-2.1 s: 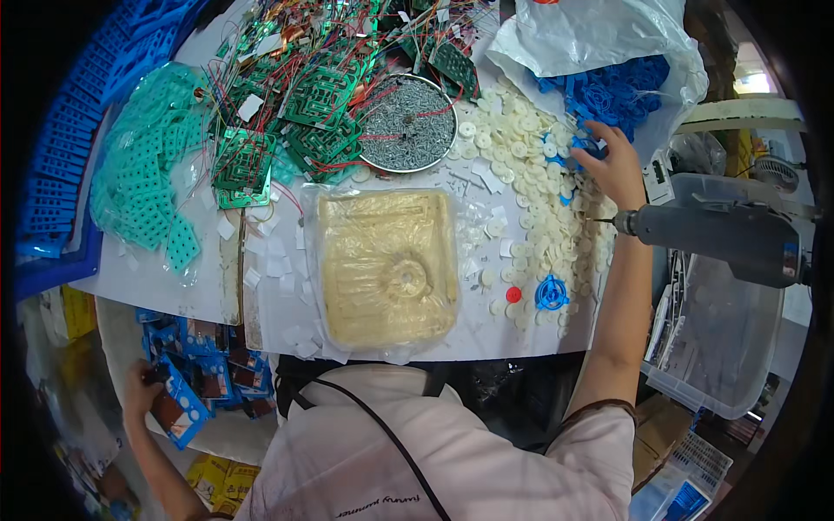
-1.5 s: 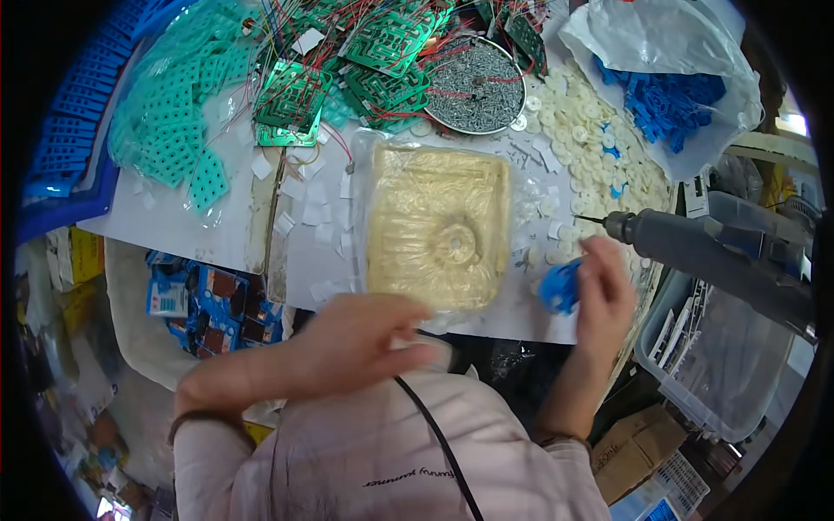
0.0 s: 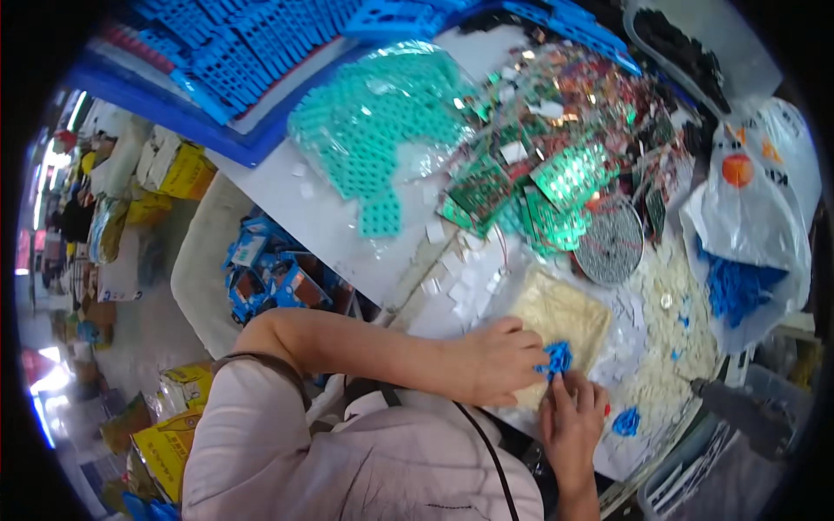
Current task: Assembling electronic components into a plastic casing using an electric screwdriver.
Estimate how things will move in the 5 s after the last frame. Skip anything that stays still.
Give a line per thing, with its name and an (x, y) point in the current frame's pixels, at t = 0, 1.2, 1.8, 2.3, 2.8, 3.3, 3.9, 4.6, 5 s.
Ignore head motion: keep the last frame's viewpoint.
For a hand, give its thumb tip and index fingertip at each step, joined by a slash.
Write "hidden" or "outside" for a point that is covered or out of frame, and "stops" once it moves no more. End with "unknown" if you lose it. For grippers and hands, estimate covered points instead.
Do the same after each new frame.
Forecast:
blue plastic casing frame: hidden (285, 222) (469, 399) (520, 355) (528, 320) (540, 346) (524, 345) (521, 345) (508, 342)
white printed faceplate: hidden hidden hidden (593, 448) (526, 347) (491, 355) (483, 348) stops
left hand: (507, 403)/(536, 380) (272, 97)/(294, 51) (403, 353)/(491, 301) (486, 283)/(520, 290) (485, 351)/(458, 253) (451, 320)/(448, 253) (441, 312)/(441, 253) (440, 308)/(434, 250) (441, 310)/(440, 255)
right hand: (549, 401)/(557, 380) (692, 442)/(702, 438) (734, 379)/(737, 378) (583, 474)/(589, 453) (539, 433)/(615, 373) (542, 404)/(536, 359) (539, 404)/(526, 351) (526, 401)/(519, 348) (508, 400)/(508, 352)

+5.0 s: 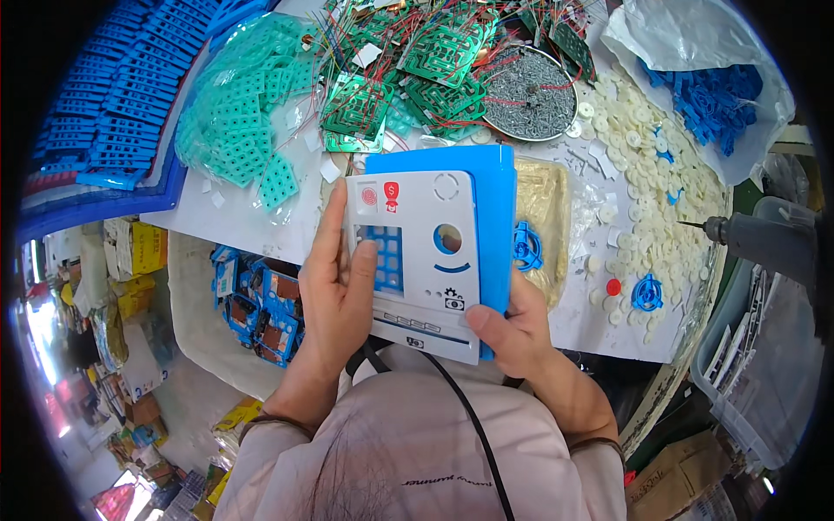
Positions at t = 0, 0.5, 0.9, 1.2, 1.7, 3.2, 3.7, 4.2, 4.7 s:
blue plastic casing frame: (446, 245) (426, 238) (419, 260) (413, 262) (454, 218) (470, 233) (473, 234) (499, 217) (512, 277)
white printed faceplate: (414, 260) (396, 270) (392, 287) (390, 289) (435, 237) (452, 261) (453, 259) (481, 241) hidden
left hand: (361, 239)/(336, 185) (337, 229)/(299, 172) (398, 254)/(401, 181) (399, 243)/(398, 181) (363, 156)/(326, 94) (349, 153)/(394, 182) (368, 160)/(407, 185) (380, 209)/(408, 233) (386, 203)/(409, 217)
right hand: (467, 312)/(451, 257) (459, 316)/(445, 259) (442, 332)/(435, 273) (435, 335)/(429, 272) (475, 299)/(475, 228) (503, 319)/(504, 260) (503, 318)/(509, 261) (520, 309)/(532, 246) (516, 337)/(513, 296)

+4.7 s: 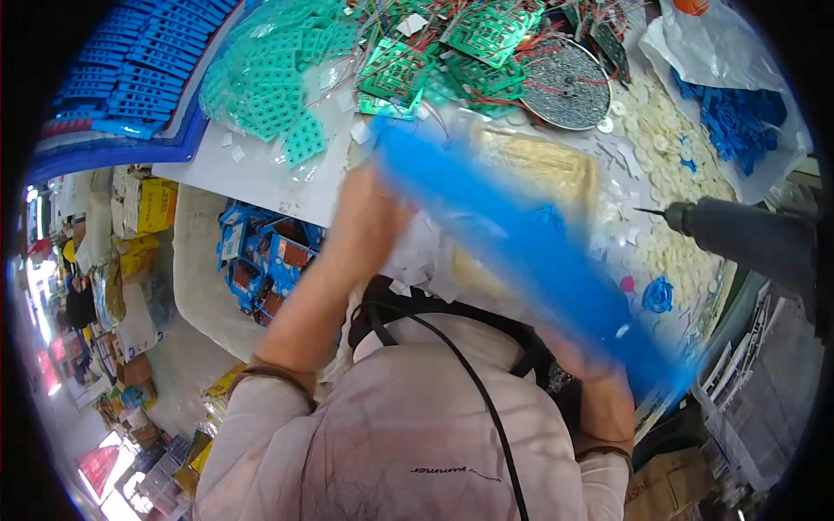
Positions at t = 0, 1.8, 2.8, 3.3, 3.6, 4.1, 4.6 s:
blue plastic casing frame: (534, 254) (522, 212) stops
small white plastic disc: hidden hidden hidden hidden (624, 212) (551, 278) (542, 236)
left hand: (413, 168)/(432, 187) (459, 215)/(447, 202) (482, 246)/(507, 216) (494, 270)/(518, 252) (497, 278)/(525, 262) (539, 292)/(528, 290) (507, 235)/(516, 224)
right hand: (532, 317)/(533, 274) (567, 238)/(571, 208) (565, 252)/(562, 218) (665, 259)/(669, 246) (628, 213)/(630, 208) (562, 285)/(575, 272) (548, 237)/(563, 248)

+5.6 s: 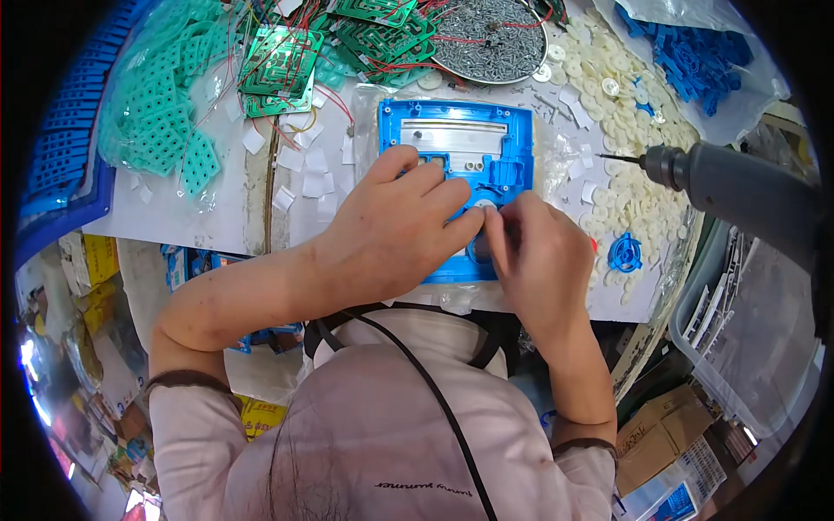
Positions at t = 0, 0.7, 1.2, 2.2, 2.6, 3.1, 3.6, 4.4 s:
small white plastic disc: (483, 210) (493, 210) (496, 209) (491, 212) (486, 215) (484, 214) (482, 214) (469, 221)
gray electric screwdriver: (749, 193) (759, 212) (749, 227) (736, 236) (690, 268) (667, 271) (664, 279) (777, 247)
left hand: (444, 234)/(475, 215) (450, 253)/(478, 220) (467, 255)/(466, 231) (442, 249)/(472, 223) (450, 245)/(468, 228) (449, 239)/(463, 225) (451, 239)/(458, 234) (222, 154)/(215, 149)
right hand: (489, 216)/(512, 223) (781, 212)/(780, 167) (775, 242)/(776, 189) (757, 241)/(747, 161) (593, 255)/(588, 197) (571, 249)/(571, 203) (551, 247)/(568, 216) (762, 234)/(777, 175)

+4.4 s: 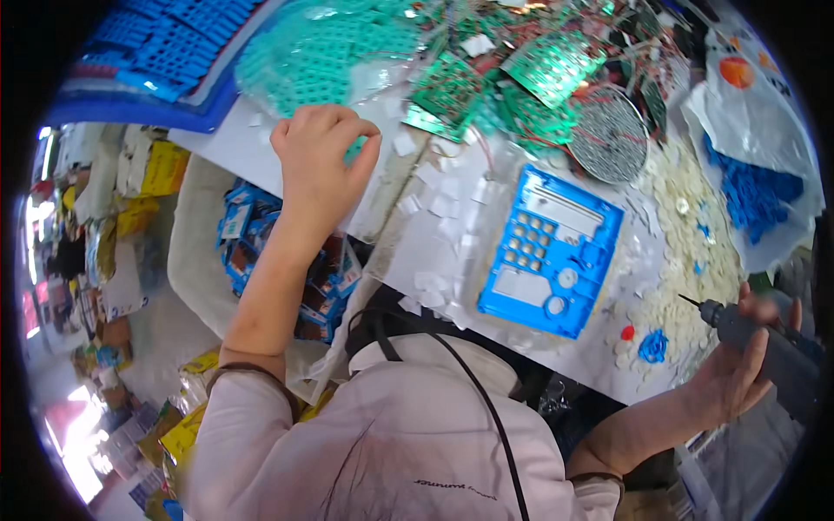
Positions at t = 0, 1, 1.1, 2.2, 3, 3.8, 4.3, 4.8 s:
green rubber keypad: (352, 147) (446, 183) (459, 199) (531, 244) hidden (534, 241) stops
brown-backed circuit board with wires: hidden hidden hidden hidden hidden (647, 28) outside (598, 162)
left hand: (371, 141)/(367, 134) (412, 139)/(432, 145) (432, 155)/(452, 161) (483, 262)/(504, 250) (419, 114)/(419, 103) (642, 96)/(646, 90) outside (545, 204)/(559, 211)
right hand: (763, 338)/(786, 296) (599, 302)/(623, 271) (587, 287)/(607, 255) (550, 242)/(556, 225) (483, 329)/(515, 238) (488, 341)/(509, 279) (515, 342)/(529, 305) (594, 223)/(598, 171)

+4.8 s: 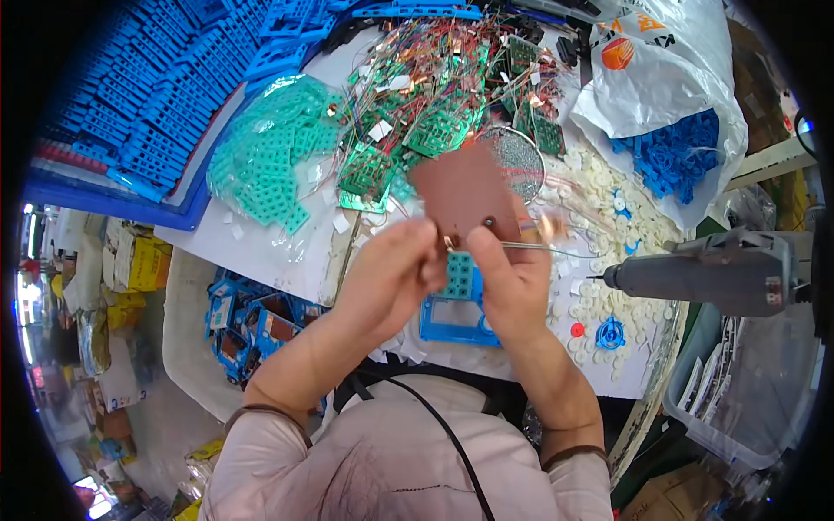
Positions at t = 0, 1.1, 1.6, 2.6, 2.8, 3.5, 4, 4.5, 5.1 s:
brown-backed circuit board with wires: (464, 195) (423, 277) (397, 261) (496, 381) (486, 353) (465, 276) (461, 273) (463, 270) (458, 276)
left hand: (432, 238)/(449, 241) (398, 283)/(422, 271) (376, 268)/(400, 236) (459, 382)/(475, 371) (454, 377)/(474, 353) (421, 403)/(445, 353) (437, 345)/(449, 293) (429, 331)/(450, 294) (526, 180)/(522, 179)
right hand: (468, 240)/(467, 202) (473, 255)/(462, 250) (453, 262)/(447, 259) (533, 441)/(543, 376) (488, 360)/(491, 344) (465, 278)/(467, 242) (477, 262)/(487, 212) (460, 326)/(463, 282) (453, 326)/(459, 283)

